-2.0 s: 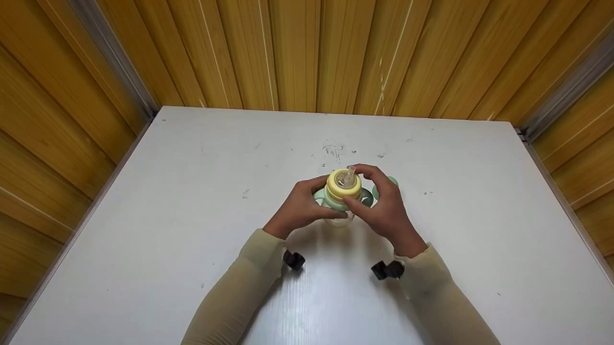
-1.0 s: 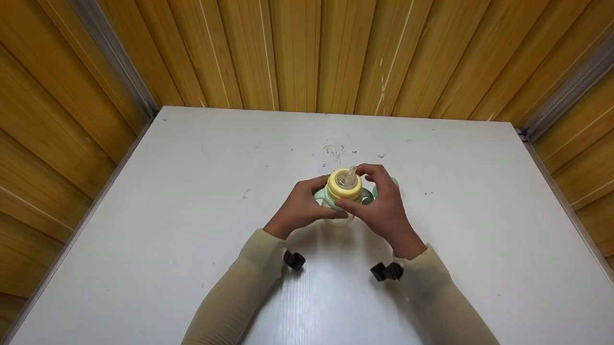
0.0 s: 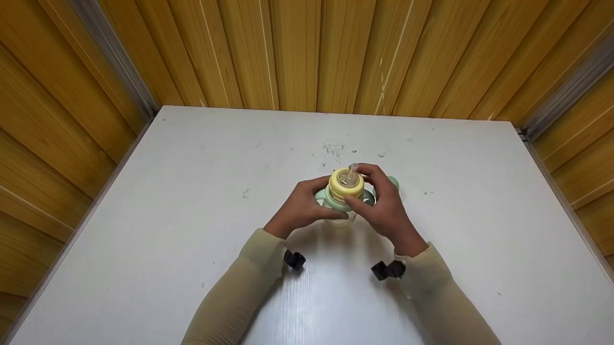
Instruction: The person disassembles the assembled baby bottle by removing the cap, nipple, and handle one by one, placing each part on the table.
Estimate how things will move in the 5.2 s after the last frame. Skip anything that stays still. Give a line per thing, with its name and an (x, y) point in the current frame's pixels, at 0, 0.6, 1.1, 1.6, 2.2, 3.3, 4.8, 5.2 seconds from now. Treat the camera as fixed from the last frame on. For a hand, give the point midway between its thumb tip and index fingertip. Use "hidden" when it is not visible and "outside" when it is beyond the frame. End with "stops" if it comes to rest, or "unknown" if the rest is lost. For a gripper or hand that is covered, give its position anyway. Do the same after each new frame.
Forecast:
yellow ring with clear nipple: (346, 182) (351, 179) (354, 176) (357, 174) (361, 172) (366, 170) (364, 174) (364, 175)
mint green handle ring: (341, 199) (339, 198) (335, 194) (332, 191) stops
clear baby bottle body: (340, 210) (338, 206) (334, 201) (331, 198) stops
left hand: (353, 200) (351, 199) (347, 196) (344, 194) (341, 191) stops
right hand: (352, 187) (357, 183) (360, 180) (364, 177) (367, 175) (372, 172) (369, 176) (369, 178)

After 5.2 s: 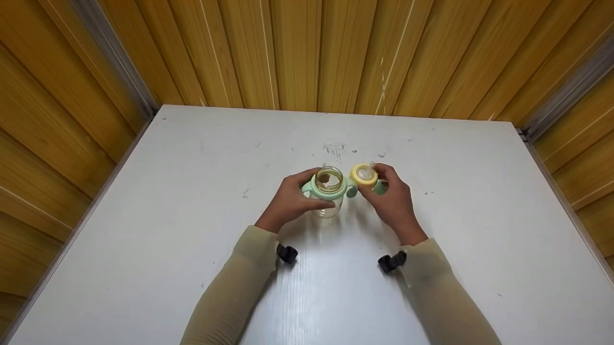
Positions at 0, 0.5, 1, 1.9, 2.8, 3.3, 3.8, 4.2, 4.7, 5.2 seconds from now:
yellow ring with clear nipple: (365, 175) (363, 177) (363, 179) (362, 185) (360, 189) (360, 191) (360, 196) stops
right hand: (370, 178) (369, 180) (368, 182) (367, 189) (365, 195) (365, 196) (365, 201) (365, 201) (364, 200) (364, 192)

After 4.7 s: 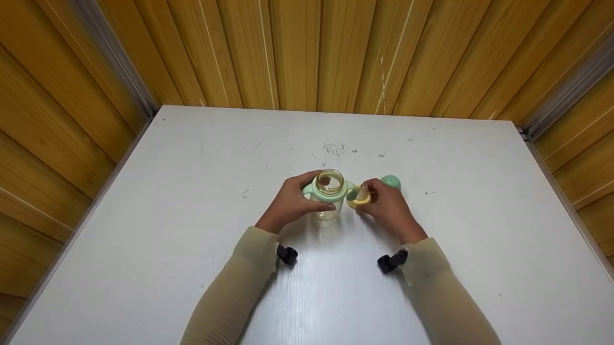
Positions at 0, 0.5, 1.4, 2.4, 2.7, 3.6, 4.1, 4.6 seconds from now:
right hand: (364, 200) (364, 191) (364, 185) (359, 187) stops

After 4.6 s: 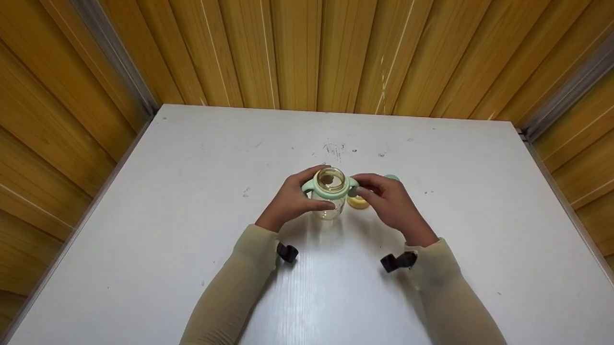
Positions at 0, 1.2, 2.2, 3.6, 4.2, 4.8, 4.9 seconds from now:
mint green handle ring: (330, 186) (331, 184) (332, 182) (336, 178) (341, 173) (347, 167) (348, 167)
right hand: (358, 188) (359, 187) (360, 186) (364, 183) (367, 180) (374, 177) (374, 177)

